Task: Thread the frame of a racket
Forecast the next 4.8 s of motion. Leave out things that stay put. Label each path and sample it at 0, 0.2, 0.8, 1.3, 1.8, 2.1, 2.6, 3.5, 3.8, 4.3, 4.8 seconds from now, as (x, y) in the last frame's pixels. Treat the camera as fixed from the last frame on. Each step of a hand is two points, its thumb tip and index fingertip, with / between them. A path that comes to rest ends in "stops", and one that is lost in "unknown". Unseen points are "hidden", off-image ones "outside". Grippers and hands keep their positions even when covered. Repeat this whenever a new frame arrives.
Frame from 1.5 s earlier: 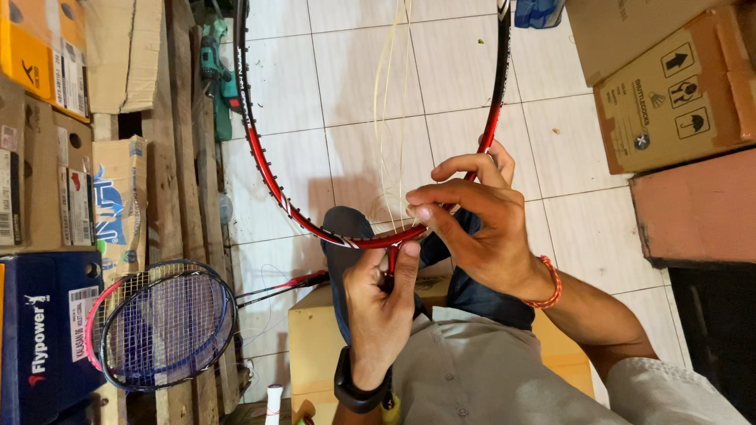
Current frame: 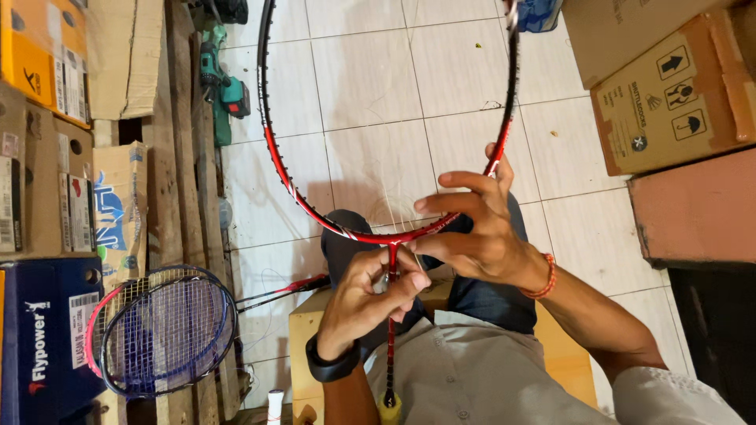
red and black badminton racket: (392, 240) (388, 237) (391, 200) (371, 197) (398, 198) (417, 200) (377, 191) (379, 189) (402, 189) (380, 193) (396, 184)
pale yellow racket string: (398, 201) (390, 192) (412, 123) (372, 70) (407, 54) outside (383, 49) (384, 45) (409, 44) (391, 48) (399, 43)
left hand: (425, 276)/(418, 287) (416, 279)/(415, 287) (405, 209)/(415, 221) (393, 205)/(400, 224) (421, 203)/(387, 243) (439, 207)/(427, 234) (398, 198)/(372, 236) (400, 194)/(381, 230) (420, 194)/(416, 217) (401, 197)/(390, 227) (414, 188)/(407, 207)
right hand: (417, 239)/(415, 249) (418, 240)/(409, 248) (471, 217)/(464, 213) (436, 211)/(441, 212) (440, 236)/(442, 257) (451, 210)/(463, 240) (408, 237)/(420, 238) (427, 243)/(418, 242) (434, 195)/(429, 220) (407, 239)/(425, 251) (433, 188)/(421, 203)

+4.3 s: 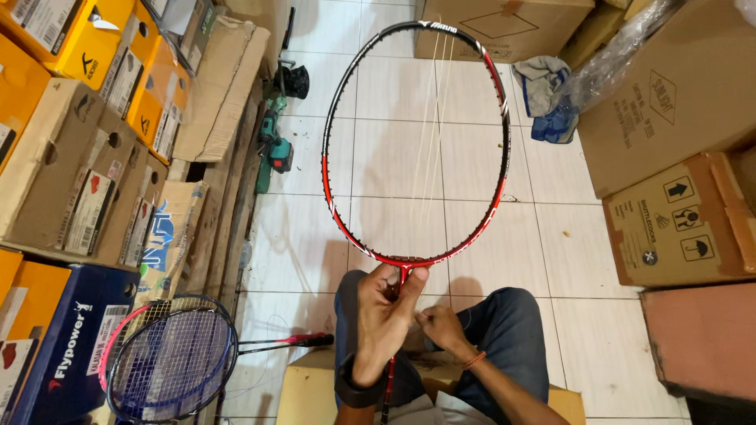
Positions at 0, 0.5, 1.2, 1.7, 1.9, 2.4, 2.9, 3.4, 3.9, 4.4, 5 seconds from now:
red and black badminton racket: (405, 263) (420, 258) (401, 254) (422, 265) (396, 257) (419, 263) (393, 261) (405, 269) (405, 274) (408, 277) (406, 300)
pale yellow racket string: (429, 144) (439, 149) (419, 137) (444, 160) (416, 131) (444, 150) (409, 141) (430, 156) (430, 162) (435, 166) (435, 183)
left hand: (423, 269)/(409, 294) (435, 264)/(426, 279) (417, 261)/(419, 268) (435, 269)/(435, 265) (414, 262)/(420, 249) (435, 268)/(437, 271) (409, 262)/(420, 263) (422, 275)/(418, 295) (426, 279)/(438, 283) (428, 284)/(436, 294) (427, 306)/(424, 272)
right hand: (417, 312)/(432, 327) (450, 267)/(437, 279) (419, 302)/(419, 289) (439, 285)/(437, 301) (415, 308)/(429, 324) (451, 269)/(438, 285) (403, 323)/(416, 341) (444, 291)/(425, 297) (436, 296)/(422, 313) (436, 292)/(428, 309) (436, 284)/(436, 293)

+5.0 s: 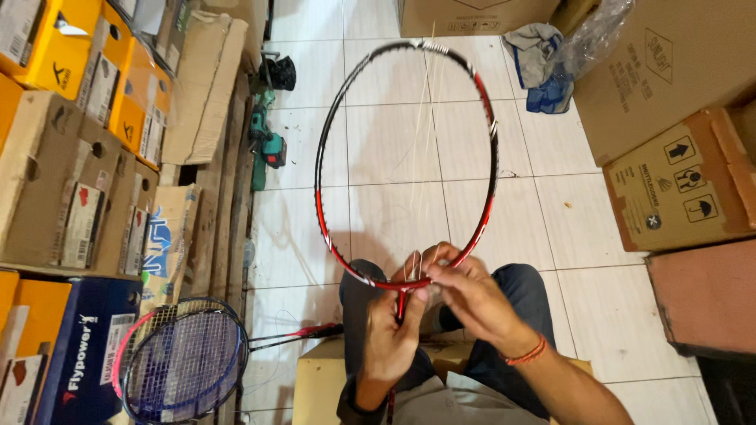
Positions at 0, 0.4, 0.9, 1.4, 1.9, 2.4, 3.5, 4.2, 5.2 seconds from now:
red and black badminton racket: (403, 287) (408, 342) (404, 349) (407, 347) (406, 348) (405, 349) (397, 341) (399, 348) (403, 280)
pale yellow racket string: (423, 165) (438, 250) (430, 251) (433, 247) (436, 249) (434, 246) (418, 243) (424, 237) (415, 195)
left hand: (424, 292)/(419, 257) (426, 344)/(444, 343) (422, 349)/(439, 348) (423, 349)/(440, 347) (426, 349)/(441, 346) (427, 349)/(443, 347) (415, 343)/(432, 340) (418, 350)/(434, 344) (417, 285)/(437, 286)
right hand: (432, 268)/(432, 277) (474, 175)/(466, 180) (463, 168)/(461, 171) (465, 168)/(464, 171) (467, 166)/(466, 166) (464, 167)/(463, 172) (508, 117)/(501, 113) (490, 111)/(498, 87) (474, 172)/(459, 171)

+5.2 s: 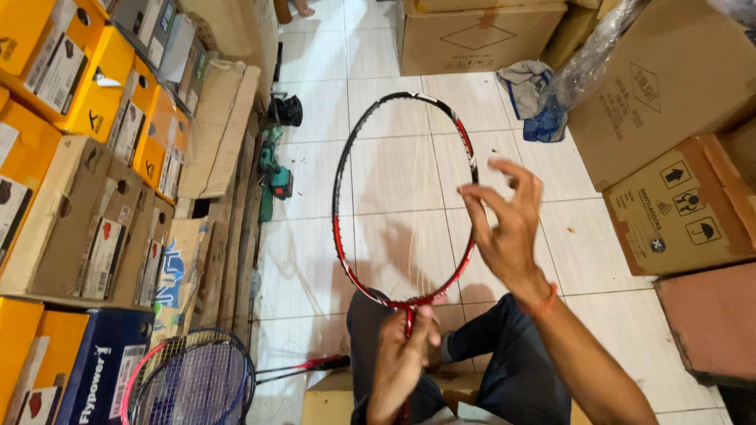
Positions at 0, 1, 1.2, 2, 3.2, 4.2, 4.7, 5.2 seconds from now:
red and black badminton racket: (410, 307) (407, 306) (407, 306) (408, 307) (408, 305) (344, 295) (363, 291) (401, 284)
pale yellow racket string: (419, 224) (421, 189) (424, 188) (425, 189) (423, 183) (336, 172) (364, 170) (410, 165)
left hand: (424, 312)/(443, 313) (428, 308)/(421, 339) (427, 309)/(436, 325) (429, 310)/(429, 337) (443, 319)/(446, 324) (362, 301)/(373, 303) (382, 289)/(387, 308) (415, 289)/(418, 292)
right hand: (474, 202)/(460, 201) (441, 270)/(437, 263) (442, 271)/(437, 265) (443, 273)/(439, 268) (447, 308)/(444, 305) (464, 281)/(465, 285) (425, 274)/(447, 293) (450, 273)/(439, 291)

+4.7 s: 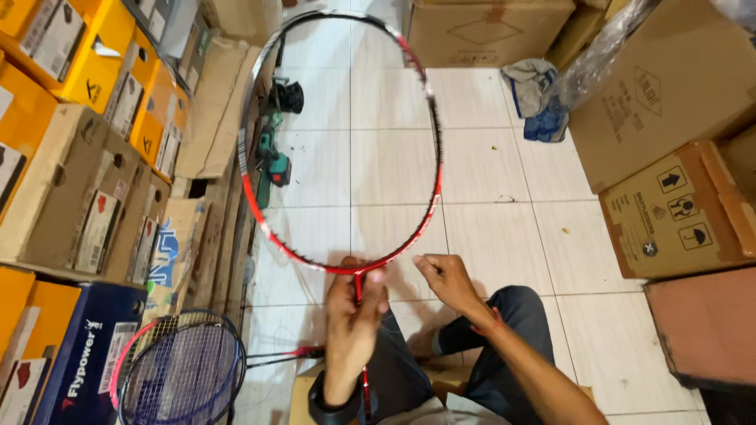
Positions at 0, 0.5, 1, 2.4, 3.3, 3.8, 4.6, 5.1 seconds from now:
red and black badminton racket: (358, 270) (396, 266) (372, 268) (371, 271) (418, 315) (427, 339) (389, 262) (386, 275)
pale yellow racket string: (364, 153) (411, 148) (378, 148) (380, 164) (441, 237) (448, 283) (407, 150) (409, 161)
left hand: (378, 268)/(381, 288) (410, 270)/(412, 275) (390, 267)/(391, 284) (392, 272)/(395, 283) (431, 325)/(435, 319) (440, 345)/(449, 333) (407, 265)/(417, 266) (409, 275)/(412, 289)
right hand: (420, 260)/(440, 280) (445, 258)/(433, 276) (423, 290)/(427, 289) (416, 278)/(443, 295) (501, 120)/(467, 139) (514, 92)/(510, 104) (424, 289)/(426, 317) (453, 278)/(437, 299)

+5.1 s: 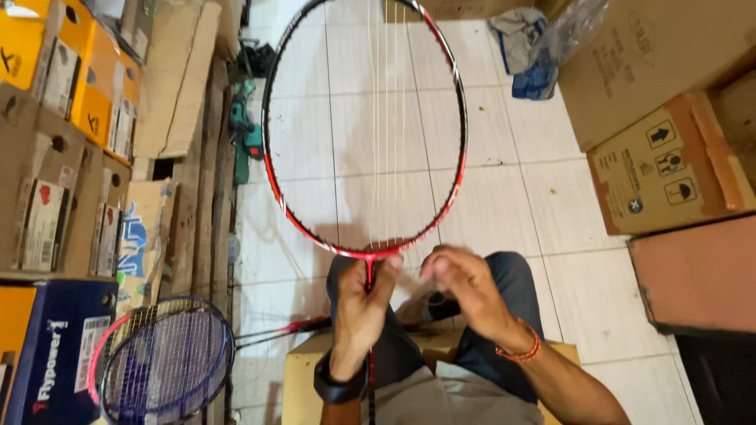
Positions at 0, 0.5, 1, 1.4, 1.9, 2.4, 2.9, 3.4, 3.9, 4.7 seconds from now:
red and black badminton racket: (370, 256) (372, 261) (374, 263) (373, 265) (379, 266) (380, 306) (389, 340) (392, 343) (393, 342) (398, 337)
pale yellow racket string: (389, 130) (394, 137) (396, 137) (396, 139) (404, 137) (405, 218) (425, 247) (428, 249) stops
left hand: (394, 255)/(398, 269) (398, 263)/(412, 258) (402, 264)/(416, 260) (403, 266)/(417, 260) (408, 270)/(401, 236) (409, 307)/(411, 287) (417, 341)/(414, 327) (420, 342)/(418, 328) (419, 342)/(419, 325) (416, 339)/(437, 324)
right hand: (441, 257)/(425, 278) (430, 260)/(413, 275) (432, 262)/(415, 277) (433, 262)/(414, 276) (425, 261)/(412, 252) (449, 205)/(444, 212) (466, 152)/(460, 154) (468, 151)/(463, 154) (468, 150)/(463, 153) (492, 117)/(484, 104)

